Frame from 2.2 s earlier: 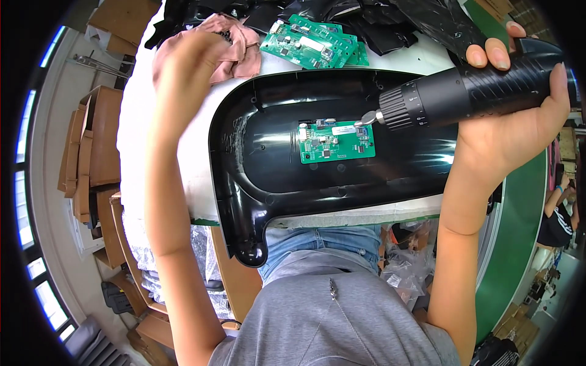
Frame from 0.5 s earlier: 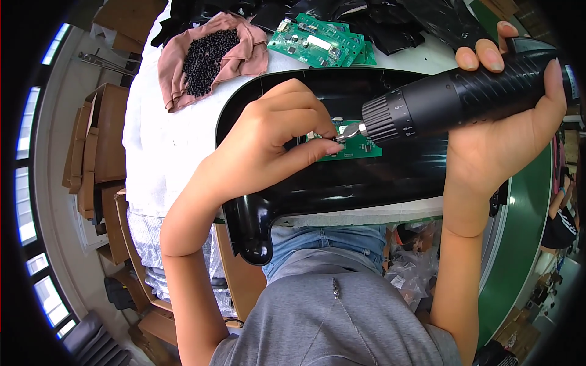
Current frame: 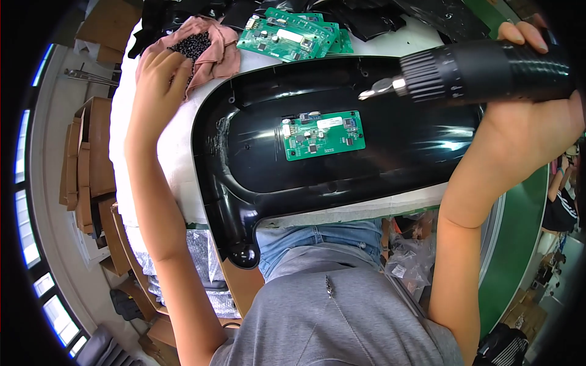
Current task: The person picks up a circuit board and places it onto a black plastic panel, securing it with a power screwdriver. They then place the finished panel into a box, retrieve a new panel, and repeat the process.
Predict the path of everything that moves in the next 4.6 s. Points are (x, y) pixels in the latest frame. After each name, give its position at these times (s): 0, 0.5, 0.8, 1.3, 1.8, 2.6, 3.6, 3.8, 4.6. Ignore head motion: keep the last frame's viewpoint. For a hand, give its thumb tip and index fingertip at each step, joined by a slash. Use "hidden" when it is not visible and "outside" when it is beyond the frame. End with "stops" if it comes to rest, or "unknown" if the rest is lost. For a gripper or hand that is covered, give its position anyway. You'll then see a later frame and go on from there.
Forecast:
black power screwdriver: (481, 73) (437, 56) (453, 130) (452, 125) (438, 135) (428, 140) (433, 132) (434, 130) (414, 125)
black plastic panel: (334, 146) (334, 146) (341, 150) (343, 156) (346, 160) stops
left hand: (189, 68)/(184, 68) (267, 81)/(258, 58) (284, 153)/(297, 109) (262, 146)/(271, 114) (286, 140)/(290, 111) (289, 139)/(282, 122) (285, 139)/(275, 128) unknown

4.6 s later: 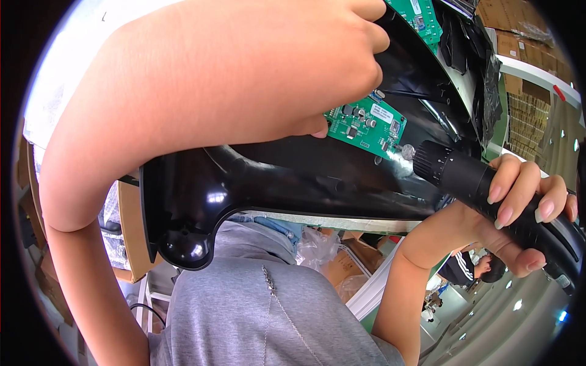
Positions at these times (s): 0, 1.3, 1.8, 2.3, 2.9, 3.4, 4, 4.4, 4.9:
black power screwdriver: (490, 192) (413, 338) (389, 345) (427, 277) (404, 167) (409, 180) (454, 299) (428, 327) (450, 316)
black plastic panel: (348, 156) (444, 235) (436, 266) hidden hidden hidden hidden hidden hidden
green circuit board: (364, 125) (443, 229) (435, 263) hidden hidden hidden hidden hidden hidden
black plastic panel: hidden hidden hidden (48, 200) (92, 108) (94, 107) hidden (314, 165) (361, 135)
left hand: (347, 99)/(339, 71) (352, 292)/(393, 207) (430, 259)/(424, 240) (368, 281)/(376, 267) (109, 90)/(109, 98) (90, 104)/(86, 113) unknown
right hand: (518, 291)/(569, 216) (407, 357)/(433, 349) (381, 357)/(402, 349) (449, 327)/(466, 314) (542, 253)/(558, 146) (527, 262)/(555, 158) (471, 334)/(502, 307) (434, 350)/(453, 336) (456, 346)/(477, 327)

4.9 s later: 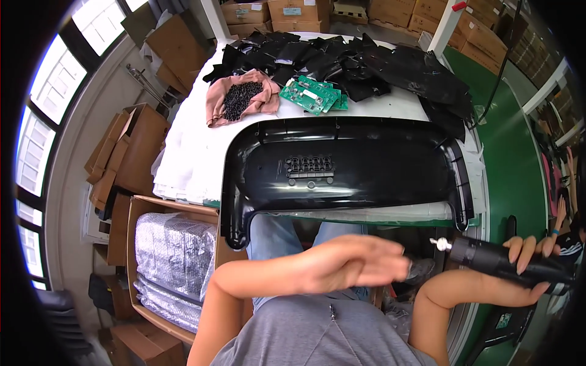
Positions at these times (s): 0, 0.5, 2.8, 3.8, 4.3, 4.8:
black power screwdriver: (504, 262) (470, 125) hidden hidden hidden hidden
green circuit board: (309, 94) (317, 97) (318, 170) (313, 155) stops
left hand: (377, 248)/(396, 250) (297, 111)/(314, 97) (306, 190)/(321, 164) (241, 104)/(241, 96) (245, 99)/(242, 96) (249, 78)/(251, 86)
right hand: (540, 291)/(554, 248) (545, 129)/(529, 91) unknown

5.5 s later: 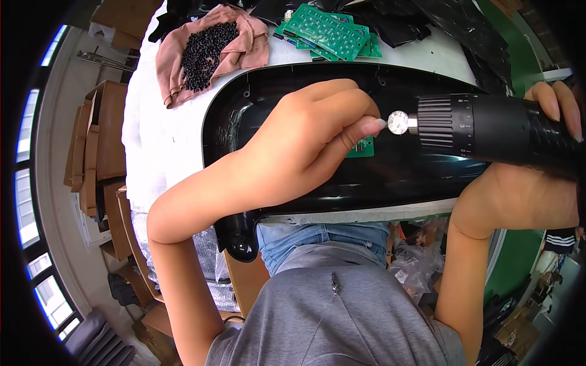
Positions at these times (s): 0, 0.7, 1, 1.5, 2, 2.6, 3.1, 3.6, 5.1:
black power screwdriver: (499, 128) (488, 125) (473, 139) (463, 135) (451, 134) (438, 137) (477, 143) (519, 133) (490, 112)
green circuit board: (361, 147) (361, 147) (361, 147) (348, 139) (348, 139) (357, 139) (344, 152) stops
left hand: (377, 133)/(366, 126) (373, 149)/(356, 126) (352, 157)/(354, 104) (331, 155)/(343, 114) (337, 152)/(336, 122) (338, 152)/(343, 117) (339, 119)/(331, 91) (213, 51)/(208, 41) (356, 134)/(348, 117)

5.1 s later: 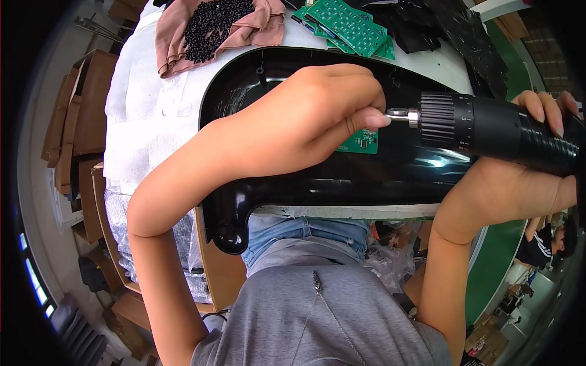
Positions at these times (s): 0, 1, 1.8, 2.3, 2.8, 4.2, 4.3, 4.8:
black power screwdriver: (499, 130) (470, 109) (474, 91) (502, 125) (523, 143) (490, 130) (489, 123) (430, 90)
black plastic panel: (353, 156) (353, 156) (353, 156) (353, 156) (353, 156) (353, 156) (353, 156) (315, 145)
green circuit board: (359, 142) (343, 132) (343, 132) (339, 129) (339, 129) (339, 129) (339, 129) (333, 132)
left hand: (378, 129)/(370, 111) (300, 148)/(322, 103) (301, 150)/(320, 107) (305, 97)/(311, 61) (222, 22)/(217, 16) (344, 133)/(339, 122) (341, 130)/(333, 118) (291, 73)/(283, 55)

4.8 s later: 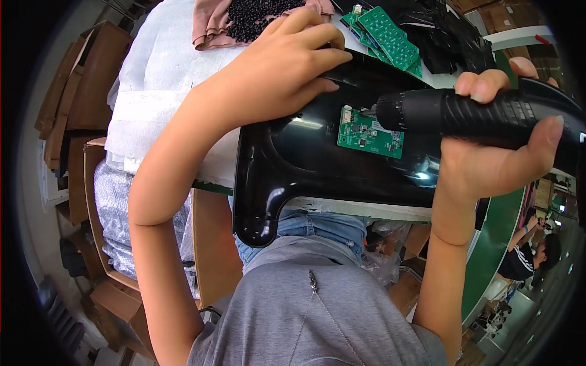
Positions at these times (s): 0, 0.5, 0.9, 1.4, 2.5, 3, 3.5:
black power screwdriver: (476, 114) (464, 106) (448, 84) (442, 78) hidden hidden (481, 141)
black plastic panel: (362, 142) (355, 140) (352, 141) (349, 143) (354, 152) stops
left hand: (350, 72)/(344, 54) (330, 65)/(344, 47) (333, 65)/(346, 44) (334, 65)/(346, 42) (371, 64)/(362, 45) (387, 150)/(375, 130) (375, 158)/(365, 134)
right hand: (558, 110)/(535, 64) (518, 104)/(501, 52) (476, 60)/(466, 25) (475, 57)/(463, 13) unknown

